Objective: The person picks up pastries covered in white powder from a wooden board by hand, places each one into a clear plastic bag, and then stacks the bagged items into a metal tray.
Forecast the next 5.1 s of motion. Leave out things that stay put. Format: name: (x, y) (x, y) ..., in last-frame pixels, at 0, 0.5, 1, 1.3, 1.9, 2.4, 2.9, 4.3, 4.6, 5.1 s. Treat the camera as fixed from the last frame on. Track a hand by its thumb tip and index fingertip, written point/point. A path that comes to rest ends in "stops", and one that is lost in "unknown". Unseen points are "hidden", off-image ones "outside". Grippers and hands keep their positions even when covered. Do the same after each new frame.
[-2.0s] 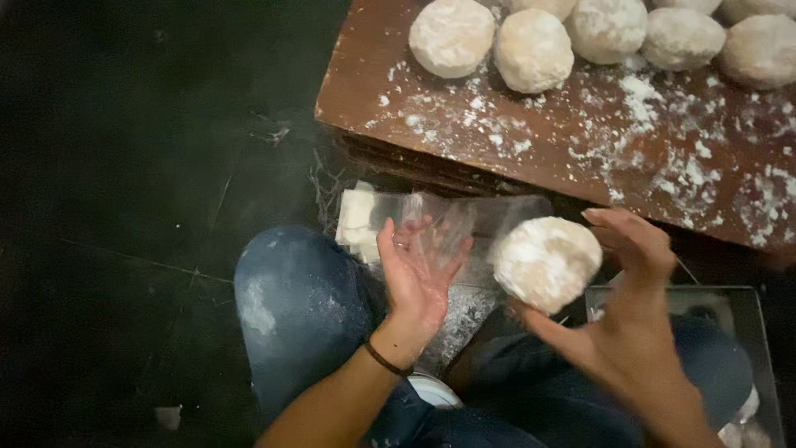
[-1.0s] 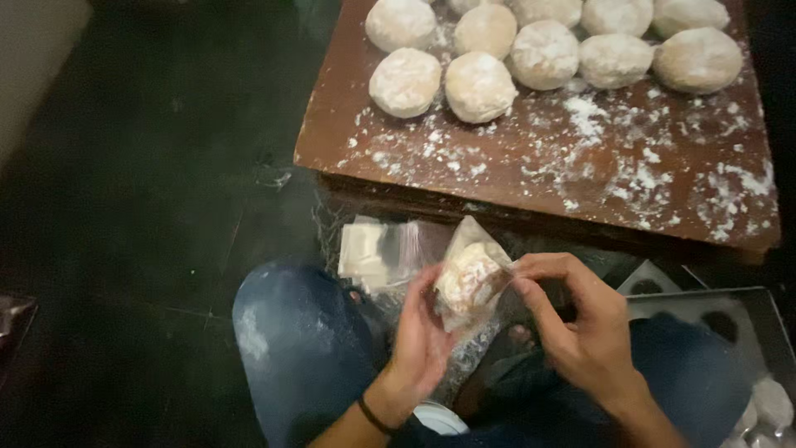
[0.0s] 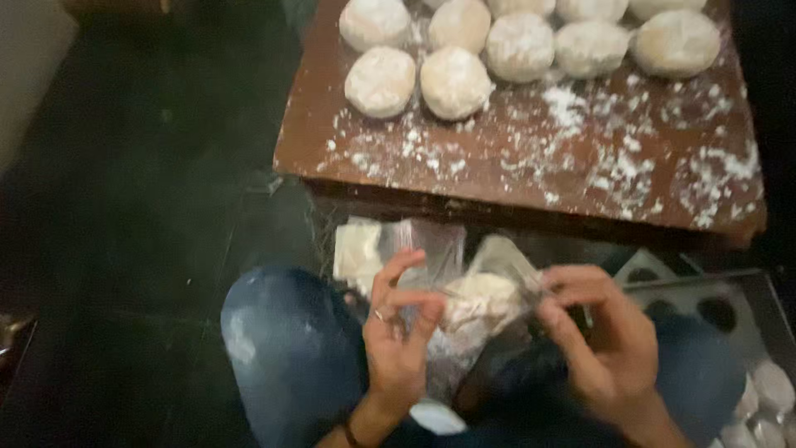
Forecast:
round powdered pastry: (483, 306) (462, 317) (410, 318) (386, 314) (314, 313) (270, 313) (291, 311) (662, 299) (665, 293) (611, 268)
clear plastic bag: (489, 292) (465, 298) (411, 304) (388, 305) (316, 299) (270, 310) (291, 309) (662, 298) (663, 291) (610, 267)
left hand: (432, 299)/(432, 297) (420, 296)/(426, 285) (419, 278)/(453, 266) (443, 315)/(455, 301) (299, 279)/(335, 258) (299, 318)/(302, 306) (304, 334)/(302, 324) (322, 275)/(319, 282) (320, 284)/(321, 281) (385, 264)/(388, 260)
right hand: (551, 306)/(554, 295) (533, 302)/(527, 294) (556, 282)/(564, 276) (455, 307)/(449, 277) (442, 296)/(441, 285) (401, 289)/(390, 289) (411, 300)/(403, 297) (645, 362)/(648, 313) (639, 320)/(640, 296) (614, 254)/(604, 257)

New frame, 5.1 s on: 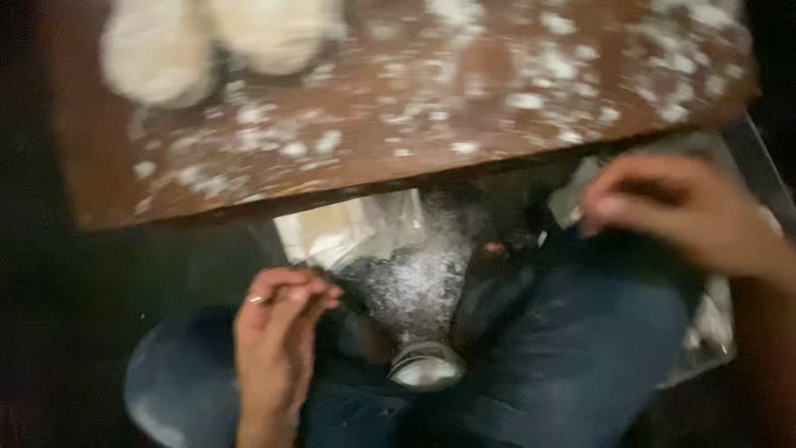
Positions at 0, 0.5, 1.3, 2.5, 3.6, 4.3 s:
round powdered pastry: (591, 215) (451, 237) hidden hidden hidden hidden
clear plastic bag: (589, 213) (450, 235) hidden hidden hidden hidden
clear plastic bag: hidden hidden (360, 231) (260, 400) (354, 328) (410, 227)
left hand: (297, 291)/(302, 281) (182, 287)/(191, 270) (226, 281)/(229, 271) (225, 430)/(219, 427) (247, 357)/(256, 343) (312, 252)/(345, 234)
right hand: (593, 200)/(581, 201) (343, 211)/(363, 177) (344, 209)/(348, 192) (292, 374)/(298, 324) (431, 290)/(439, 281) (525, 234)/(497, 250)

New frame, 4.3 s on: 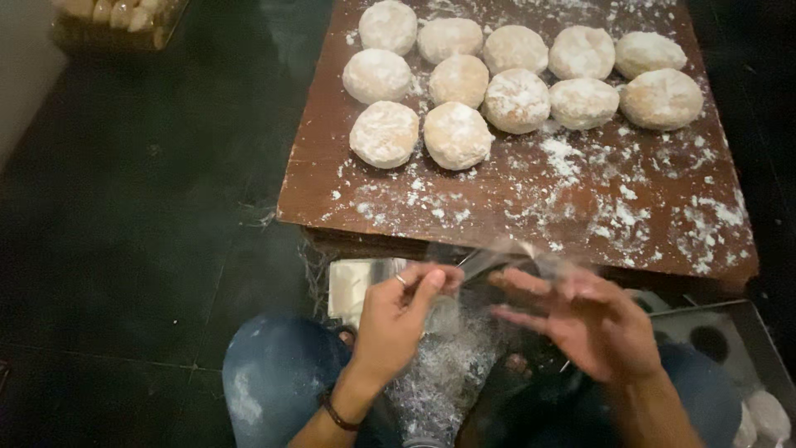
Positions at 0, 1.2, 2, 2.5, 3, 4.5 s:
round powdered pastry: (458, 136) (458, 136) (459, 308) (433, 331) (456, 343) (465, 383)
clear plastic bag: (510, 271) (411, 281) (400, 288) (436, 324) (460, 350) (467, 373)
left hand: (440, 276)/(457, 273) (350, 272)/(367, 266) (332, 280)/(361, 267) (358, 313)/(389, 299) (395, 332)/(427, 322) (443, 354)/(460, 331)
right hand: (582, 286)/(566, 291) (459, 178)/(483, 101) (467, 354)/(499, 260) (457, 370)/(477, 278) (508, 350)/(506, 339) (497, 355)/(493, 335)

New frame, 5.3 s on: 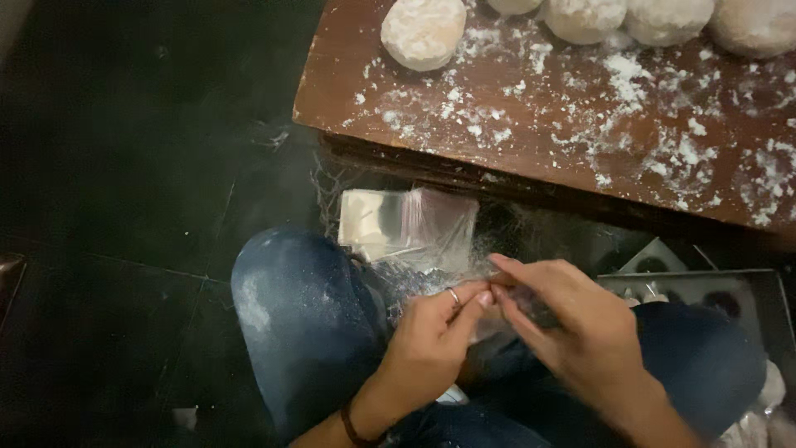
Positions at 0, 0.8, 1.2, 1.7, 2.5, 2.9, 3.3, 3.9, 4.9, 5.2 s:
round powdered pastry: (488, 321) (389, 313) (378, 311) (438, 309) (707, 312) (666, 312) (714, 306) stops
clear plastic bag: (490, 309) (392, 292) (382, 311) (443, 308) (704, 312) (665, 311) (712, 304) stops
clear plastic bag: hidden hidden hidden hidden hidden hidden hidden hidden (524, 279) (536, 301)
left hand: (479, 304)/(492, 293) (301, 250)/(335, 232) (322, 292)/(322, 312) (382, 300)/(388, 293) (374, 281)/(374, 283) (378, 279)/(377, 277) (435, 235)/(442, 233) (312, 202)/(309, 192) (477, 255)/(490, 247) (495, 277)/(509, 274)
right hand: (501, 304)/(497, 253) (447, 266)/(447, 266) (436, 279)/(433, 280) (492, 289)/(486, 246) (695, 323)/(724, 306) (677, 336)/(677, 332) (781, 308)/(780, 303) (397, 228)/(401, 214) (614, 314)/(593, 301) (569, 320)/(529, 294)

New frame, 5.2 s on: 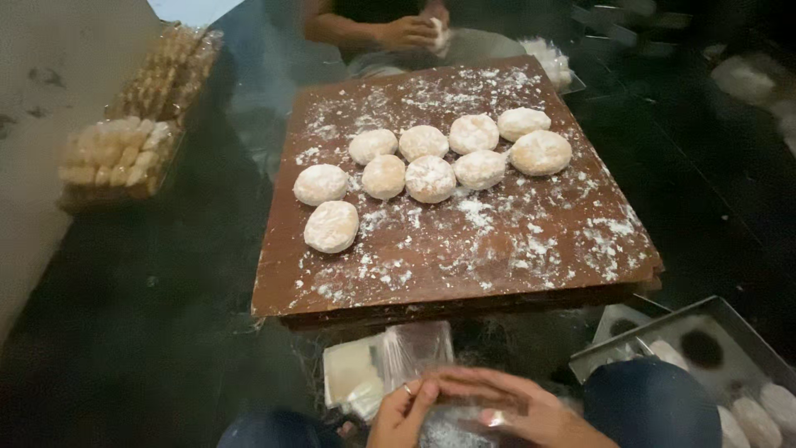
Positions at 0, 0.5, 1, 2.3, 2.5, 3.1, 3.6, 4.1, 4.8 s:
round powdered pastry: (331, 227) (331, 227) (319, 221) (407, 376) (427, 385) (421, 430) outside (334, 436) (317, 443)
clear plastic bag: (466, 401) (393, 375) (377, 356) (410, 364) (431, 375) (426, 411) (386, 431) (331, 405) (315, 441)
left hand: (428, 387)/(445, 379) (340, 355)/(354, 351) (311, 356)/(342, 354) (362, 389)/(371, 360) (389, 390)/(386, 376) (389, 389)/(410, 363) (330, 414)/(358, 393) (248, 416)/(268, 383) outside/(240, 437)
right hand: (485, 412)/(456, 396) (442, 408)/(423, 384) (311, 251)/(318, 183) (452, 373)/(450, 364) (474, 383)/(472, 376) (470, 386)/(471, 368) (516, 337)/(526, 329) (358, 384)/(364, 386) (371, 412)/(364, 409)

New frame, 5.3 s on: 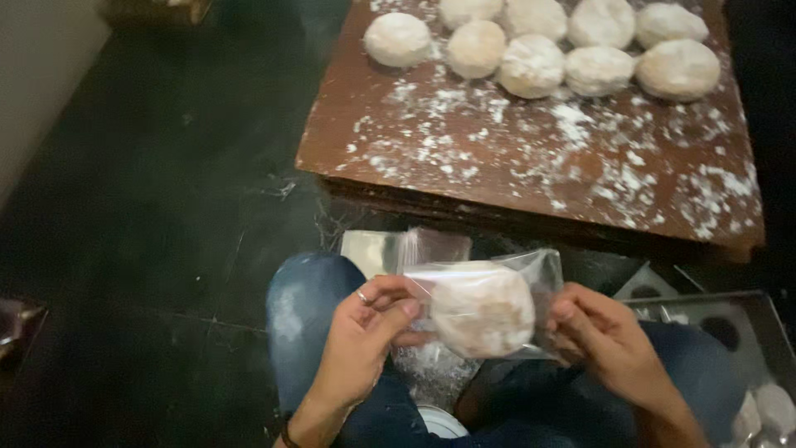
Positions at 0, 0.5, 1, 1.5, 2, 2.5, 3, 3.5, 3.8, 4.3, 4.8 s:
round powdered pastry: (481, 309) (492, 295) (686, 381) (708, 326) (695, 331) (695, 331) (695, 331) (695, 331) (695, 331) hidden hidden
round powdered pastry: (398, 40) (398, 40) (398, 40) (398, 40) (398, 40) (398, 40) (398, 40) (398, 40) (398, 40) (398, 40) (491, 142)
clear plastic bag: (485, 305) (496, 292) (694, 382) (707, 326) (694, 329) (694, 329) (694, 329) (694, 329) (694, 329) hidden hidden
clear plastic bag: hidden hidden hidden hidden hidden hidden (397, 266) (486, 315) (500, 324) (424, 261) (407, 242)
left hand: (414, 305)/(420, 281) (494, 293)/(496, 277) (445, 335)/(448, 308) (378, 325)/(385, 311) (358, 272)/(359, 262) (326, 248)/(329, 250) (345, 248)/(341, 238) (459, 285)/(474, 286) (449, 270)/(447, 277) (375, 253)/(396, 247) (352, 246)/(389, 235)
right hand: (561, 311)/(550, 333) (645, 333)/(627, 332) (689, 404)/(663, 356) (696, 347)/(713, 324) (636, 370)/(642, 385) (389, 265)/(398, 259) (421, 241)/(412, 254) (541, 329)/(514, 296) (459, 320)/(453, 267) (401, 81)/(450, 23) (462, 178)/(494, 108)

